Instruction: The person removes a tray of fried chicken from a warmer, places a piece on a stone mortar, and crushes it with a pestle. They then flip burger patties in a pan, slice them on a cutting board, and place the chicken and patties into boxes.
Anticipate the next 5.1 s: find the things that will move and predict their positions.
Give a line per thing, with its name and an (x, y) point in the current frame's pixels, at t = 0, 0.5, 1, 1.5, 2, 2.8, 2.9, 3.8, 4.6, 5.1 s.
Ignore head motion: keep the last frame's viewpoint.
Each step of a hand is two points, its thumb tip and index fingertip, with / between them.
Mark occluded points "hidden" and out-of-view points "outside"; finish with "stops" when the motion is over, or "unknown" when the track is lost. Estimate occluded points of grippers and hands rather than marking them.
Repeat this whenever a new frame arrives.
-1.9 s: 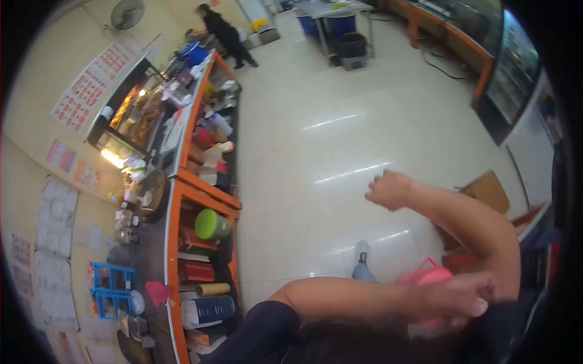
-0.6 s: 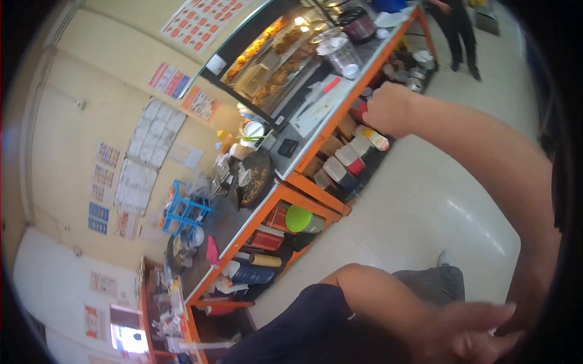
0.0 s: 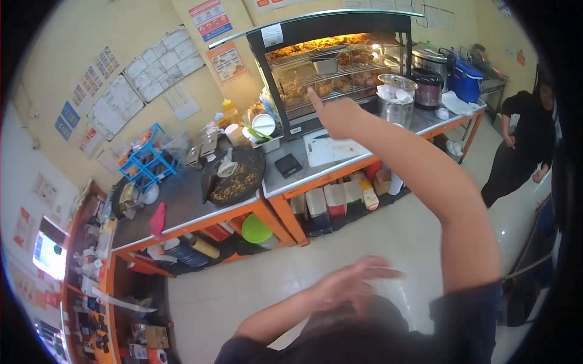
metal tray of fried chicken: (299, 51) (299, 51) (299, 51) (299, 51) (292, 58) (298, 62) (299, 63) (319, 102) (325, 155) (318, 153)
sliding glass warmer door: (321, 77) (321, 77) (305, 73) (335, 70) (348, 66) stops
piece of fried chicken: hidden hidden hidden hidden hidden hidden hidden (293, 63) (298, 117) (299, 121)
left hand: (364, 262)/(389, 262) (244, 280)/(247, 281) (271, 269)/(264, 272) (253, 282)/(251, 283) (250, 267)/(248, 269) (259, 265)/(255, 271) (259, 264)/(254, 270) (244, 255)/(239, 257) (233, 255)/(235, 257) (218, 172)/(218, 172)
right hand: (337, 130)/(320, 99) (289, 95)/(294, 95) (281, 88)/(284, 87) (309, 78)/(312, 79) (294, 56)/(294, 58) (296, 60)/(296, 62) (298, 60)/(298, 61) (332, 108)/(334, 106) (335, 161)/(338, 160) (329, 161)/(333, 178)

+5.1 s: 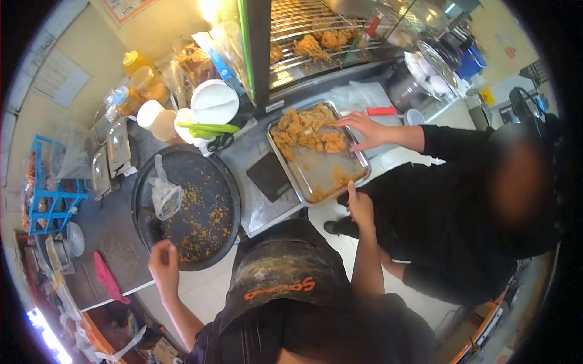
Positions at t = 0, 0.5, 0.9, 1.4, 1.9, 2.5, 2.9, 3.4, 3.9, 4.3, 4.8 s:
black stone pestle: (151, 229) (151, 229) (151, 229) (151, 229) (151, 229) (151, 229) (151, 229) (151, 229) (145, 254) (114, 222) (155, 218)
piece of fried chicken: (333, 143) (333, 143) (333, 143) (333, 143) (333, 143) (333, 143) (335, 141) (166, 225) (157, 228) stops
left hand: (173, 248)/(171, 245) (163, 212)/(158, 205) (173, 217)/(172, 215) (197, 243)/(197, 240) (230, 248)/(229, 247) (231, 260)/(225, 249) (208, 282)/(198, 275) (145, 302)/(137, 296) (128, 307)/(123, 302) (136, 306)/(130, 301) (132, 299)/(126, 294)
right hand: (350, 184)/(350, 202) (334, 199)/(340, 210) (224, 232)/(205, 224) (198, 207)/(194, 211) (207, 203)/(205, 191) (351, 178)/(366, 170) (333, 130)/(337, 120) (178, 219)/(174, 202) (146, 252)/(137, 253) (114, 235)/(101, 222) (148, 230)/(140, 220)

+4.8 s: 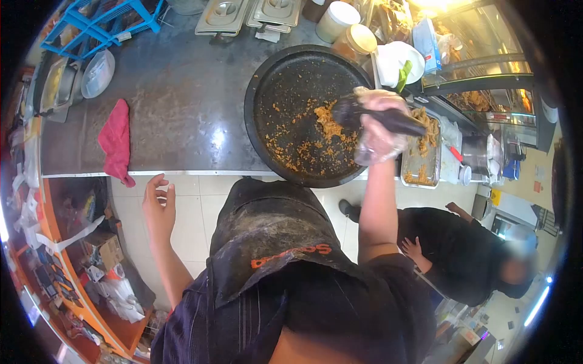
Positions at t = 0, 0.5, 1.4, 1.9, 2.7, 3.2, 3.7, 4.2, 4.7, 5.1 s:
black stone pestle: (378, 116) (360, 116) (271, 100) (286, 89) stops
piece of fried chicken: (328, 120) (328, 120) (328, 120) (328, 123) (416, 136) (434, 140) hidden hidden hidden hidden
left hand: (172, 187)/(163, 176) (175, 191)/(168, 180) (173, 202)/(165, 191) (180, 188)/(173, 177) (203, 185)/(194, 174) (256, 195)/(246, 181) (261, 202)/(252, 190) (252, 202)/(243, 190) (250, 192)/(241, 181) (258, 189)/(251, 178)
right hand: (365, 121)/(381, 108) (352, 116)/(361, 101) (297, 93)/(288, 75) (324, 140)/(340, 127) (401, 135)/(406, 124) (431, 145)/(434, 134) (424, 139)/(436, 128) (440, 152)/(445, 152) (419, 184)/(423, 191) (421, 180)/(420, 183)

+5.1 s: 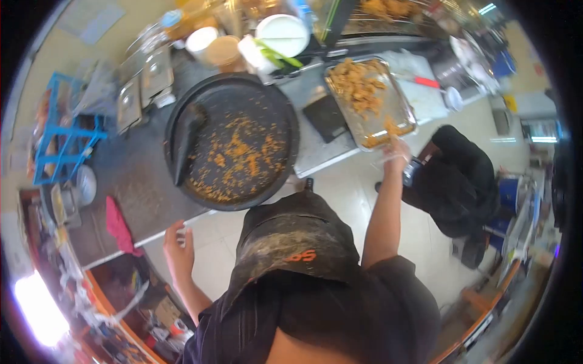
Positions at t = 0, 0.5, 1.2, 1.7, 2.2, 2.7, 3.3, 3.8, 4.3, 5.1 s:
metal tray of fried chicken: (370, 102) (369, 104) (371, 132) (372, 131) (372, 108) stops
handful of fried chicken pieces: hidden (358, 97) (363, 123) (363, 125) (367, 97) (356, 85) (371, 92) (239, 131) (223, 137) (228, 149)
left hand: (188, 231)/(182, 224) (188, 225)/(181, 218) (191, 221)/(185, 212) (189, 213)/(184, 203) (192, 218)/(186, 207) (196, 217)/(188, 207) (193, 230)/(185, 222) (196, 226)/(188, 219) (206, 216)/(198, 206) (206, 231)/(198, 221)
right hand: (392, 135)/(394, 139) (385, 137)/(386, 130) (388, 178)/(389, 170) (381, 170)/(381, 167) (390, 141)/(407, 144) (358, 110)/(355, 81) (366, 100)/(371, 83) (254, 150)/(243, 137) (244, 151)/(235, 140) (351, 85)/(363, 73)

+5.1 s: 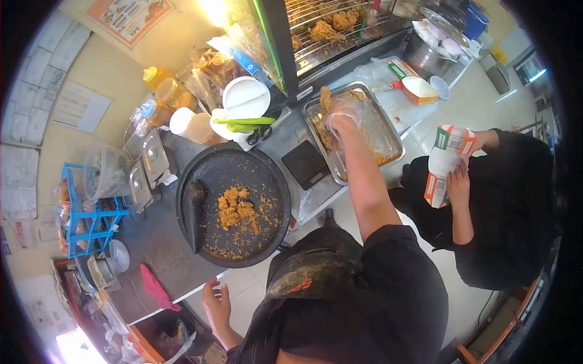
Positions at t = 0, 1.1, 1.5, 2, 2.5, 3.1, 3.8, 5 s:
left hand: (224, 288)/(216, 281) (333, 267)/(333, 252) (454, 274)/(452, 271) (508, 286)/(509, 283) (527, 277)/(528, 275) unknown
right hand: (326, 121)/(335, 102) (446, 321)/(446, 315) (483, 324)/(484, 322) (483, 331)/(479, 333) (525, 307)/(524, 308) unknown

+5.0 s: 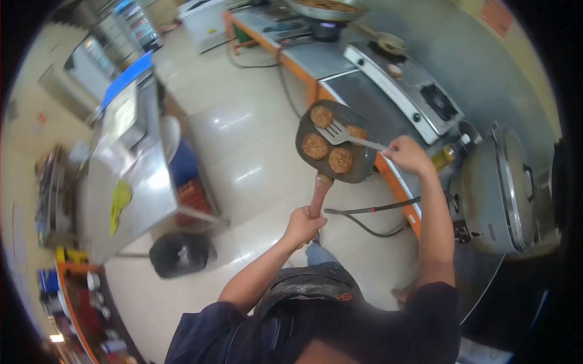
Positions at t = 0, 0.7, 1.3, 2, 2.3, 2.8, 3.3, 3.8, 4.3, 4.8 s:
gray slotted spatula: (351, 138) outside hidden outside outside (73, 361) (67, 351) (71, 358) (75, 363) hidden
square grill pan with wooden handle: (335, 141) (206, 300) outside outside outside (89, 356) (82, 352) (91, 360) outside outside
burger patty: (321, 116) (190, 306) outside outside outside (79, 360) (83, 356) outside outside outside
left hand: (325, 220)/(320, 220) (254, 362)/(252, 363) outside outside outside outside (87, 354)/(88, 355) (92, 361)/(94, 362) stops
right hand: (387, 152)/(394, 155) (239, 342)/(240, 341) outside outside outside (77, 350)/(76, 349) (67, 341)/(66, 338) (70, 346)/(70, 344) (75, 351)/(75, 348) (72, 350)/(72, 349)

